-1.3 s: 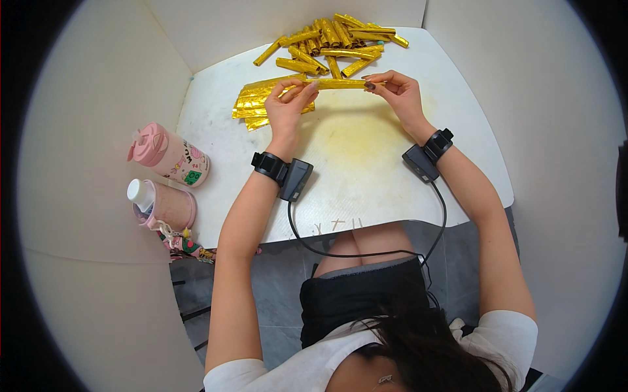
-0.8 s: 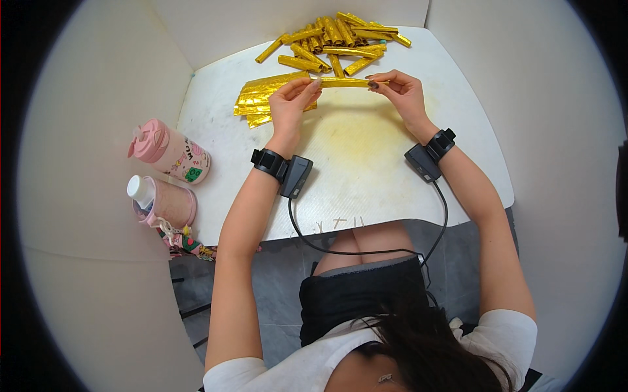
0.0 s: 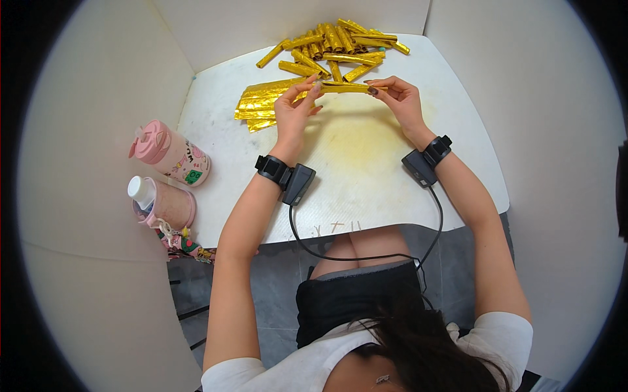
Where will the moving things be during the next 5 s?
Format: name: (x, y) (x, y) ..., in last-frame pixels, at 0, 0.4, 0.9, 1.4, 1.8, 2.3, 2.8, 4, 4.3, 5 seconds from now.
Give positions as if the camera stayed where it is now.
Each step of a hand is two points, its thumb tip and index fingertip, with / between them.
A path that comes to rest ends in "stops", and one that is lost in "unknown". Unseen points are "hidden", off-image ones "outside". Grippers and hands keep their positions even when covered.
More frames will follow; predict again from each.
folded gold foil paper tube: (346, 88) (349, 91) (350, 99) (344, 95) (346, 94) (396, 54) hidden hidden hidden hidden
gold foil paper sheet with tan back: (267, 99) (267, 99) (267, 99) (267, 99) (267, 99) (267, 99) (267, 99) (338, 85) (347, 108) (356, 117)
left hand: (318, 86)/(319, 88) (324, 92)/(324, 85) (334, 99)/(338, 93) (319, 91)/(320, 87) (317, 91)/(319, 89) (296, 83)/(309, 83) (293, 83)/(288, 76) (291, 82)/(310, 76) (318, 98)/(318, 84) (326, 105)/(343, 93)
right hand: (373, 91)/(371, 86) (373, 91)/(370, 82) (370, 98)/(366, 92) (369, 96)/(365, 88) (373, 96)/(371, 90) (413, 76)/(419, 77) (368, 101)/(357, 96) (373, 92)/(378, 69) (377, 89)/(374, 81) (377, 88)/(381, 76)

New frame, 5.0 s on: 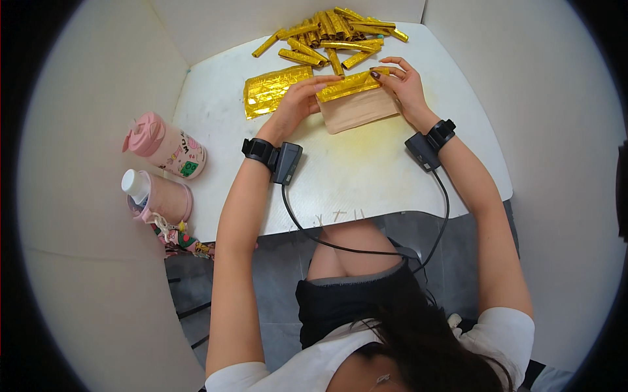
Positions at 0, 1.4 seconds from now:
gold foil paper sheet with tan back: (357, 101) (350, 90)
left hand: (325, 91)/(342, 80) (342, 101)/(338, 87)
right hand: (377, 75)/(380, 62) (370, 88)/(371, 82)

